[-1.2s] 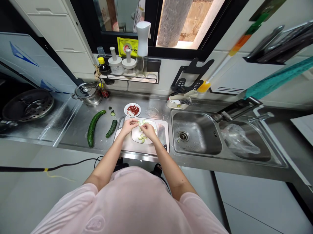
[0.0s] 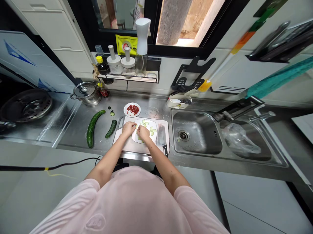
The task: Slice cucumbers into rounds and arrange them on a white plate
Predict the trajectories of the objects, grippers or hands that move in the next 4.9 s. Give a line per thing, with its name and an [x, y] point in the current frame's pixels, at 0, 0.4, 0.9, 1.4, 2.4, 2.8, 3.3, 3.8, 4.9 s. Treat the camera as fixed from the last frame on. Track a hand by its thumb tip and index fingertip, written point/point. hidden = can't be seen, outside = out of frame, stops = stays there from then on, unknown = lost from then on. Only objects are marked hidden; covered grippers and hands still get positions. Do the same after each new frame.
pale green cucumber slice: hidden hidden hidden hidden hidden [128, 125] [128, 125] [128, 125] [137, 125]
left hand: [135, 127]/[137, 125] [136, 127]/[137, 125] [136, 128]/[137, 125] [136, 128]/[137, 125] [128, 126]/[129, 124] [126, 127]/[125, 125] [128, 126]/[126, 124] [127, 126]/[126, 124] [138, 126]/[136, 123]
right hand: [139, 130]/[139, 129] [138, 132]/[137, 130] [138, 132]/[137, 130] [138, 132]/[137, 130] [144, 128]/[142, 126] [152, 134]/[150, 132] [153, 140]/[152, 138] [154, 143]/[153, 141] [153, 132]/[152, 129]

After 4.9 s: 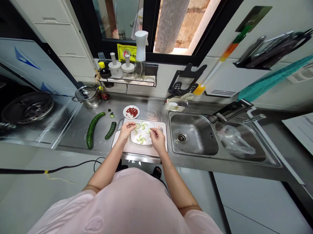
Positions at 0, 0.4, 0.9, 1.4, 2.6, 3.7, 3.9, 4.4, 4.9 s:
left hand: [137, 126]/[135, 124] [142, 128]/[140, 125] [139, 125]/[146, 135] [140, 126]/[141, 127] [142, 127]/[138, 124] [137, 125]/[135, 124] [136, 127]/[134, 125] [133, 130]/[133, 129] [132, 130]/[133, 129]
right hand: [152, 132]/[150, 130] [142, 126]/[141, 128] [145, 124]/[144, 126] [145, 125]/[144, 127] [144, 125]/[143, 127] [143, 125]/[142, 124] [142, 125]/[141, 125] [140, 128]/[138, 129] [139, 129]/[138, 129]

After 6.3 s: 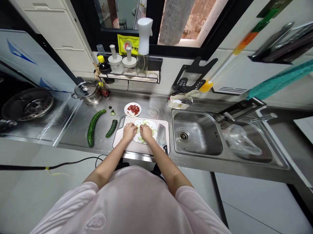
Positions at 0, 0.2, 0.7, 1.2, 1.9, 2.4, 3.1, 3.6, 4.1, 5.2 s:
left hand: [137, 130]/[138, 129] [137, 130]/[138, 130] [136, 130]/[137, 129] [136, 130]/[138, 130] [137, 130]/[138, 131] [135, 130]/[137, 130] [135, 130]/[137, 128] [130, 122]/[131, 120] [129, 111]/[130, 111] [132, 111]/[133, 112]
right hand: [141, 129]/[141, 128] [141, 129]/[141, 129] [142, 129]/[141, 128] [141, 129]/[141, 129] [141, 129]/[141, 128] [146, 129]/[145, 129] [158, 136]/[156, 135] [154, 140]/[153, 139] [158, 141]/[157, 140] [158, 134]/[157, 134]

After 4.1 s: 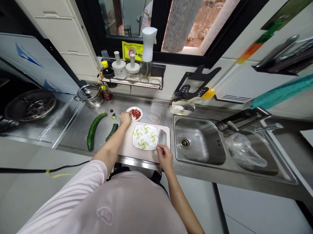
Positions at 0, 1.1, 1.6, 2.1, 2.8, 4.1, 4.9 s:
small white garlic piece: hidden [133, 115] [144, 121] [147, 124] [147, 125] [145, 126] [145, 127]
left hand: [131, 115]/[131, 115] [133, 115]/[134, 116] [144, 122]/[144, 122] [146, 125]/[146, 124] [146, 126]/[147, 125] [145, 127]/[144, 127] [145, 127]/[144, 126]
right hand: [159, 148]/[157, 147] [159, 140]/[157, 140] [151, 125]/[150, 125] [148, 126]/[147, 125] stops

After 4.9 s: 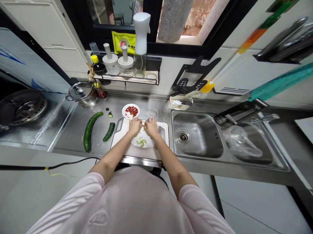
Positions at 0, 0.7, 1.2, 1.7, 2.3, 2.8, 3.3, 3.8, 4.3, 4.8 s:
left hand: [142, 125]/[142, 124] [143, 125]/[142, 124] [143, 125]/[142, 124] [142, 125]/[142, 124] [139, 127]/[138, 127] [130, 122]/[129, 122] [126, 115]/[126, 114] [126, 114]/[126, 114] [128, 111]/[129, 111] [133, 111]/[133, 111]
right hand: [145, 125]/[145, 125] [145, 125]/[146, 125] [145, 125]/[145, 125] [145, 125]/[146, 125] [150, 128]/[150, 129] [157, 139]/[156, 139] [158, 141]/[157, 142] [158, 143]/[157, 143] [157, 142]/[156, 143] [156, 140]/[155, 141]

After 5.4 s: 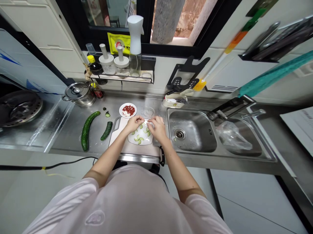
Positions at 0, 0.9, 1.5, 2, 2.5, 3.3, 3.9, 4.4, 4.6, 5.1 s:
small white garlic piece: [146, 121] [147, 122] [148, 130] [148, 131] stops
left hand: [144, 121]/[144, 121] [144, 123]/[145, 122] [144, 131]/[146, 130] [144, 132]/[147, 131] [145, 133]/[148, 132] [146, 133]/[148, 132] [146, 133]/[148, 132] [146, 133]/[148, 133] [145, 133]/[147, 132] [138, 128]/[140, 126]
right hand: [148, 123]/[147, 123] [150, 125]/[149, 126] [151, 130]/[151, 131] [150, 131]/[149, 131] [149, 131]/[149, 131] [150, 130]/[150, 130] [150, 130]/[150, 130] [150, 130]/[149, 130] [150, 130]/[150, 130] [157, 129]/[156, 129]

